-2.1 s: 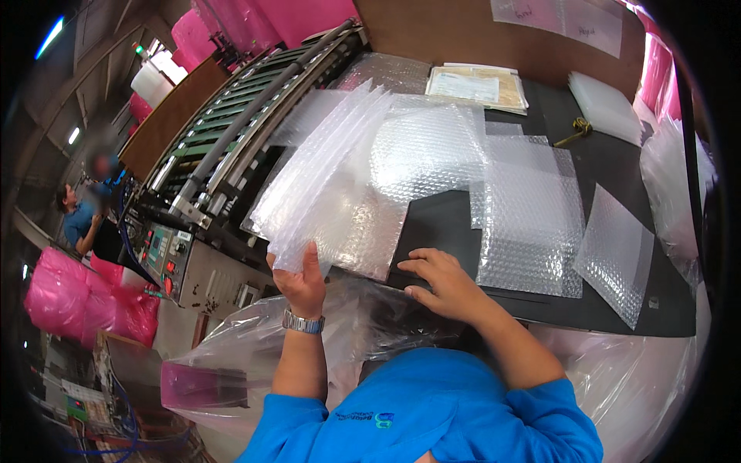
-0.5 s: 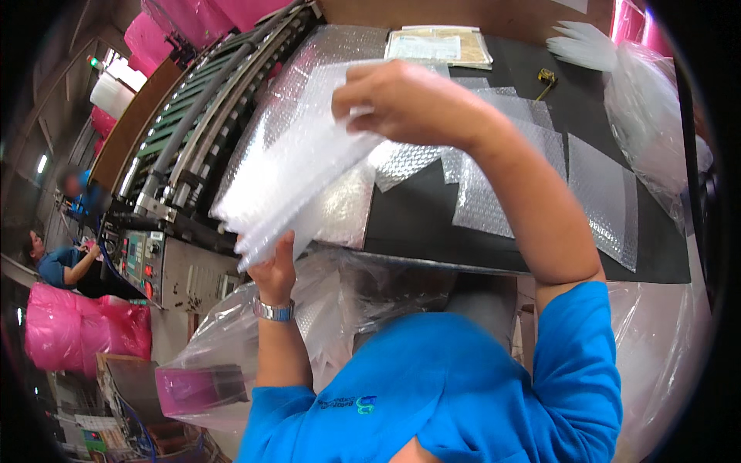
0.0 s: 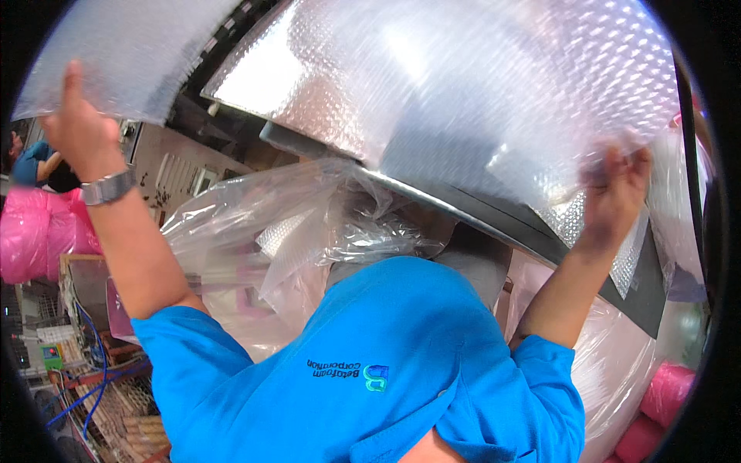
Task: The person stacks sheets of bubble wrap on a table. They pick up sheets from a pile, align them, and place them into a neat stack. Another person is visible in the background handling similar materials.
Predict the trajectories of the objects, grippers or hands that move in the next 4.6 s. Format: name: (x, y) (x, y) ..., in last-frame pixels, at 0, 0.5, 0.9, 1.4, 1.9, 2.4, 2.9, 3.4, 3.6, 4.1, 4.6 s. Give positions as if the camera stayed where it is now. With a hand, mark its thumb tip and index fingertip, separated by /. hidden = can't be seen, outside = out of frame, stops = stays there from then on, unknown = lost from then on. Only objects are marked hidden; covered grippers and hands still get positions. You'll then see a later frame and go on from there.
stack of bubble wrap sheets: (122, 52) (151, 98) (385, 90) (665, 315) (558, 396) hidden hidden hidden hidden hidden hidden
large clear plastic bag: (272, 243) (272, 243) (272, 243) (272, 243) (363, 240) (290, 243) (279, 266) (293, 276) (299, 286) (294, 252) (329, 224)
left hand: (78, 66)/(65, 71) (79, 90)/(70, 73) (303, 123)/(311, 94) (325, 278)/(320, 262) (332, 281)/(358, 262) (454, 320)/(482, 299) (315, 321)/(308, 313) (206, 265)/(215, 254) (227, 253)/(231, 247) (291, 299)/(288, 294) (305, 240)/(315, 224)
right hand: (617, 150)/(626, 132) (308, 243)/(296, 169) (513, 157)/(506, 115) (665, 359)/(670, 335) (549, 436)/(540, 451) (447, 245)/(430, 210) (416, 250)/(418, 238) (400, 221)/(361, 190) (412, 206)/(372, 183) (433, 211)/(408, 187) (561, 192)/(568, 170)

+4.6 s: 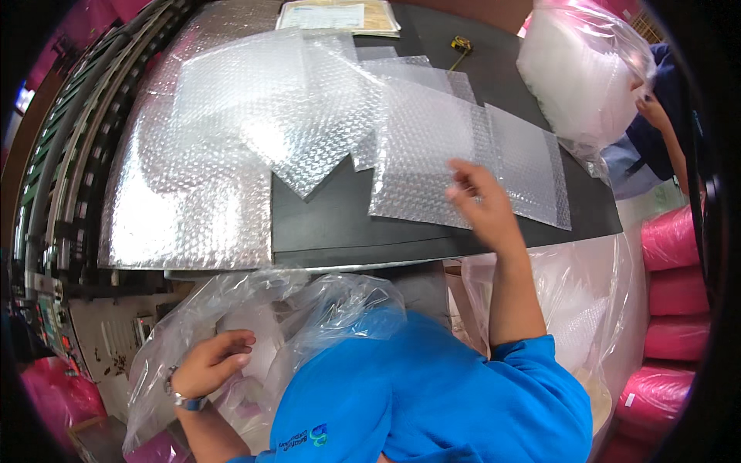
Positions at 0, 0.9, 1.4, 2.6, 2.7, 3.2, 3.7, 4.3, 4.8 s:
stack of bubble wrap sheets: (301, 122) (304, 92) (280, 97) (371, 167) (352, 174) (370, 150) (372, 143) (374, 150) (367, 190)
left hand: (246, 359)/(248, 336) (213, 95)/(184, 75) (240, 109)/(209, 95) (225, 188)/(229, 140) (243, 193)/(241, 153) (267, 224)/(254, 187) (295, 218)/(275, 160) (239, 236)/(258, 163) (285, 222)/(264, 190)
right hand: (452, 195)/(451, 167) (362, 63)/(379, 48) (308, 52)/(326, 54) (448, 193)/(454, 128) (438, 192)/(444, 131) (443, 196)/(446, 142) (441, 195)/(452, 144) (461, 205)/(457, 155) (432, 217)/(438, 165)

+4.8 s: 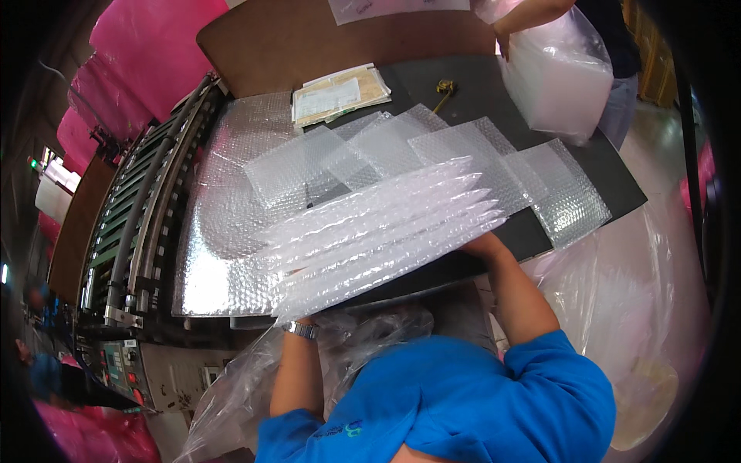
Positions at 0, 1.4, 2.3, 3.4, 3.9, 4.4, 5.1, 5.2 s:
stack of bubble wrap sheets: (382, 237) (346, 213) (274, 182) (174, 222) (205, 224) (191, 215) (202, 193) (219, 199)
left hand: (324, 275)/(305, 255) (316, 275)/(286, 246) (275, 253)/(241, 239) (202, 290)/(162, 302) (213, 298)/(176, 306) (177, 271)/(200, 244) (189, 261)/(214, 236) (203, 264)/(230, 236)
right hand: (438, 245)/(435, 202) (407, 218)/(412, 172) (385, 214)/(390, 169) (392, 242)/(385, 222) (391, 243)/(384, 225) unknown

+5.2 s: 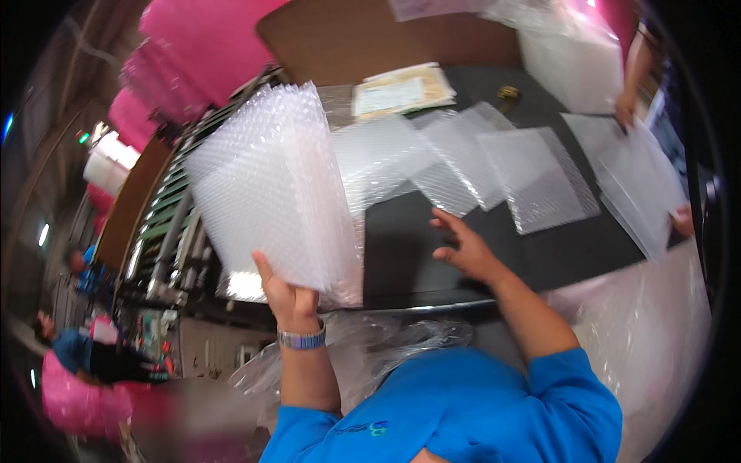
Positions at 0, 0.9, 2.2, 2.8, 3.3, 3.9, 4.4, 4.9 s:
stack of bubble wrap sheets: (376, 160) (376, 160) (369, 168) (389, 173) (376, 231) (383, 231) (384, 232) (389, 229)
bubble wrap sheet: (535, 179) (535, 179) (535, 179) (535, 179) (539, 209) (519, 141) (495, 133) (399, 215)
left hand: (253, 253)/(283, 228) (439, 291)/(436, 267) (335, 176)/(298, 166) (349, 168)/(355, 173) (324, 226)/(317, 221) (332, 235)/(324, 223) (334, 234)/(330, 224) (343, 236)/(322, 219)

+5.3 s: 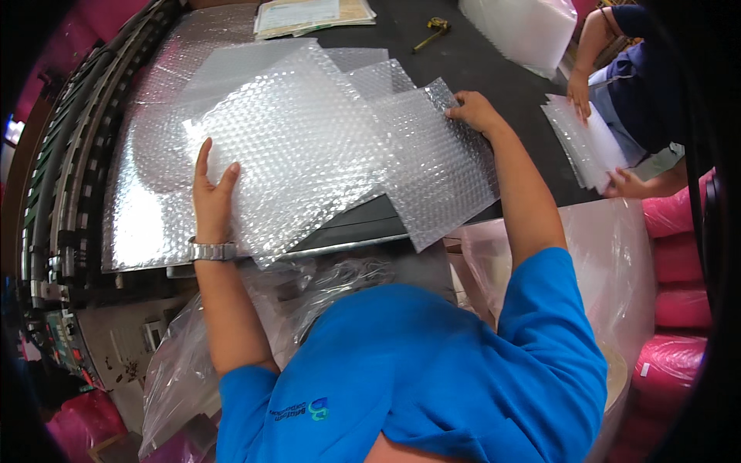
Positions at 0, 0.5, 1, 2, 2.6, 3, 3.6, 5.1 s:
stack of bubble wrap sheets: (292, 150) (288, 151) (291, 153) (314, 164) (339, 161) (380, 139) (385, 145) (216, 94)
bubble wrap sheet: (434, 162) (480, 37) (287, 128) hidden hidden hidden hidden hidden
bubble wrap sheet: (376, 93) (376, 93) (376, 93) (490, 74) (340, 147) hidden hidden hidden
left hand: (238, 166)/(212, 140) (232, 165)/(225, 149) (241, 167)/(225, 157) (270, 175)/(212, 151) (302, 168)/(241, 159) (330, 207)/(257, 156) (304, 202)/(289, 180) (201, 191)/(144, 187)
right hand: (447, 108)/(453, 93) (533, 55)/(538, 51) (400, 86)/(409, 81) (544, 111)/(565, 100) (440, 129)/(471, 109) (473, 132)/(454, 93) (436, 156)/(442, 119) (373, 160)/(371, 129)

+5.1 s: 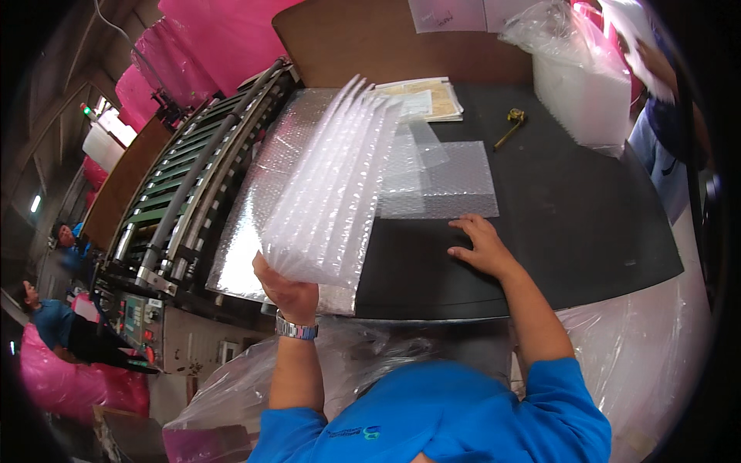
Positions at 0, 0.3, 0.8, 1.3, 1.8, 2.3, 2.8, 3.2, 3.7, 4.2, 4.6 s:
large clear plastic bag: (330, 365) (330, 365) (330, 365) (330, 365) (330, 365) (330, 365) (330, 365) (337, 363) (346, 359) (361, 357) (339, 378)
stack of bubble wrap sheets: (330, 185) (277, 198) (245, 196) (245, 204) (259, 203) (359, 245) (448, 158) (451, 159) (476, 167) (620, 215) (624, 214)
bubble wrap sheet: hidden hidden hidden hidden hidden hidden (246, 369) (277, 388) stops
left hand: (310, 255)/(266, 240) (279, 266)/(246, 259) (265, 263)/(229, 258) (265, 261)/(221, 257) (274, 270)/(233, 257) (293, 282)/(300, 267) (227, 352)/(244, 343) (295, 379)/(311, 373) (300, 369)/(317, 362) (288, 378)/(307, 373) (288, 416)/(311, 409)
right hand: (453, 252)/(454, 224) (457, 264)/(454, 239) (459, 264)/(456, 241) (459, 264)/(456, 240) (454, 263)/(455, 224) (416, 253)/(417, 220) (489, 195)/(472, 191) (490, 196)/(478, 193) (508, 195)/(499, 190) (632, 239)/(633, 236) (641, 243)/(644, 238)

